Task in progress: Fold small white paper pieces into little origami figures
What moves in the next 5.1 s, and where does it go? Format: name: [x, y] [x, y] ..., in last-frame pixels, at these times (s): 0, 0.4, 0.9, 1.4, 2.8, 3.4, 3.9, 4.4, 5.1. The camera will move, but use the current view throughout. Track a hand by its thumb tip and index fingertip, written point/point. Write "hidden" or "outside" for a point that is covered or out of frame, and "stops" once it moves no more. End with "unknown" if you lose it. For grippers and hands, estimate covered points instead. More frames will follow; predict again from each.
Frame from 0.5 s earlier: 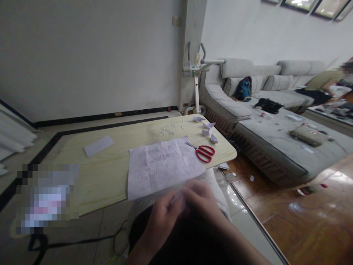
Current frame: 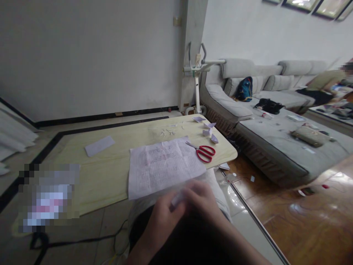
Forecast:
small folded white paper: [177, 199] [177, 199] [177, 198] [177, 197] [180, 195] [179, 191] [178, 198] [175, 201] [177, 212]
left hand: [186, 199]/[189, 200] [186, 198]/[190, 198] [187, 196]/[190, 199] [187, 195]/[189, 201] [181, 194]/[180, 214] [178, 193]/[175, 213] [175, 191]/[175, 202] [178, 197]/[174, 211] [171, 199]/[171, 206]
right hand: [182, 187]/[185, 195] [183, 188]/[185, 195] [182, 188]/[186, 195] [183, 188]/[187, 195] [182, 189]/[185, 196] [181, 191]/[184, 202] [179, 197]/[184, 209] [178, 202]/[182, 213] [180, 207]/[189, 215]

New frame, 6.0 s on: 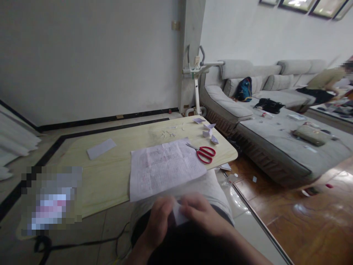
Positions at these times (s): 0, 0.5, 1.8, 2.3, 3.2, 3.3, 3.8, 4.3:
small folded white paper: [179, 213] [176, 205] [180, 191] [182, 196] [180, 200] [180, 198] [182, 202] [183, 204]
left hand: [173, 200]/[173, 215] [174, 196]/[172, 211] [177, 192]/[178, 193] [179, 192]/[179, 198] [175, 191]/[175, 203] [174, 190]/[174, 202] [176, 191]/[176, 203] [177, 195]/[179, 204]
right hand: [179, 207]/[190, 217] [181, 205]/[190, 213] [183, 191]/[181, 188] [182, 195]/[185, 191] [179, 199]/[179, 198] [179, 198]/[179, 198] [180, 197]/[181, 200] [181, 200]/[185, 202]

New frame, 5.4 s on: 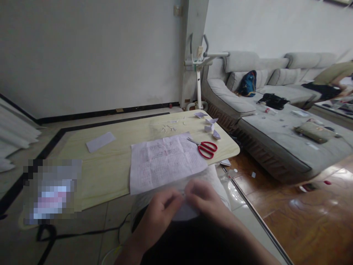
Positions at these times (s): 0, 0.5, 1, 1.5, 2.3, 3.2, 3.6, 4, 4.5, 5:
small folded white paper: [185, 210] [183, 210] [179, 196] [182, 200] [183, 200] [181, 191] [182, 192] [183, 194] [181, 195] [180, 190]
left hand: [183, 195]/[183, 207] [182, 198]/[182, 209] [184, 193]/[184, 203] [182, 194]/[181, 206] [185, 197]/[185, 205] [178, 186]/[180, 202] [177, 185]/[181, 194] [180, 188]/[181, 199] [179, 187]/[180, 190] [175, 184]/[177, 189]
right hand: [184, 195]/[187, 198] [187, 199]/[188, 202] [189, 193]/[191, 197] [188, 191]/[189, 198] [184, 192]/[187, 197] [184, 190]/[188, 195] [184, 187]/[190, 194] [184, 186]/[190, 194] [184, 188]/[184, 194] [183, 197]/[180, 193]

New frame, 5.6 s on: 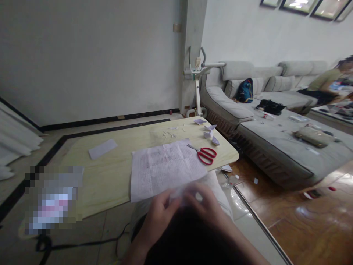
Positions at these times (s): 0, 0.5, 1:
left hand: [181, 196]/[183, 195] [179, 192]/[180, 201] [177, 190]/[177, 203]

